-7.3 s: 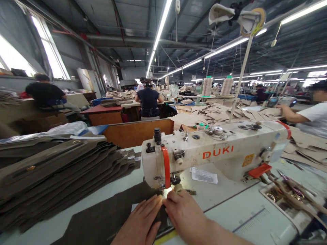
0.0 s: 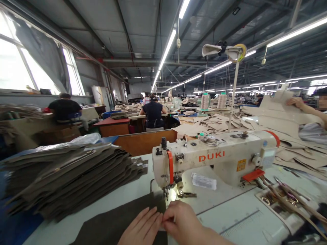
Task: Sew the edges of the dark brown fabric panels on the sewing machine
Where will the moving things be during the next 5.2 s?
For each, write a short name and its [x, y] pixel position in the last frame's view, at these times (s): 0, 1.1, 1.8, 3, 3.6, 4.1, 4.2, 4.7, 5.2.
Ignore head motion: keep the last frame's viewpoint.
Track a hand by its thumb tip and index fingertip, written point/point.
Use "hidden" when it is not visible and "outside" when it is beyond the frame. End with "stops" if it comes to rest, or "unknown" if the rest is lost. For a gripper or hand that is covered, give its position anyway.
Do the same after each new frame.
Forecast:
dark brown fabric panel: [115, 223] [108, 227] [114, 224] [110, 225] [116, 220] [122, 211] [123, 211] [122, 211] [121, 208]
small white label: [161, 222] [160, 212] [162, 212] [161, 212] [150, 209] [153, 202] [152, 203] [152, 203] [152, 197]
left hand: [148, 232]/[162, 220] [154, 214]/[161, 220] [158, 213]/[164, 220] [156, 220]/[164, 219] [161, 222]/[165, 208] [165, 215]/[168, 202] [165, 215]/[168, 202] [166, 215]/[169, 202] [164, 208]/[168, 196]
right hand: [166, 225]/[162, 228] outside/[158, 234] outside/[160, 241] [167, 223]/[165, 222] [170, 212]/[167, 214] [171, 206]/[169, 206] [171, 206]/[170, 208] [172, 206]/[170, 208] [171, 208]/[171, 210]

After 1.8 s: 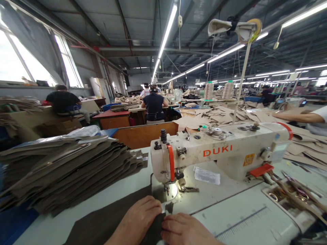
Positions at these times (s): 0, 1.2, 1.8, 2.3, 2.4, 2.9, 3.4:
dark brown fabric panel: [110, 221] [106, 223] [112, 217] [120, 207] [120, 207] [120, 207] [119, 204]
small white label: [162, 208] [161, 208] [150, 205] [152, 198] [152, 199] [152, 198] [152, 192]
left hand: [158, 210]/[164, 216] [155, 217]/[164, 215] [161, 219]/[166, 204] [166, 211]/[168, 198] [165, 211]/[169, 197] [166, 210]/[169, 197] [164, 203]/[168, 191]
right hand: outside/[160, 237] [167, 219]/[165, 218] [170, 208]/[168, 209] [172, 201]/[170, 201] [172, 201]/[171, 203] [172, 201]/[170, 202] [172, 203]/[172, 205]

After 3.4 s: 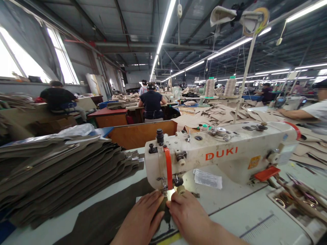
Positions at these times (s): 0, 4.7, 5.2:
small white label: hidden [204, 178] [149, 234]
right hand: [170, 211]/[170, 213] [214, 180]/[213, 186] [158, 231]/[154, 238]

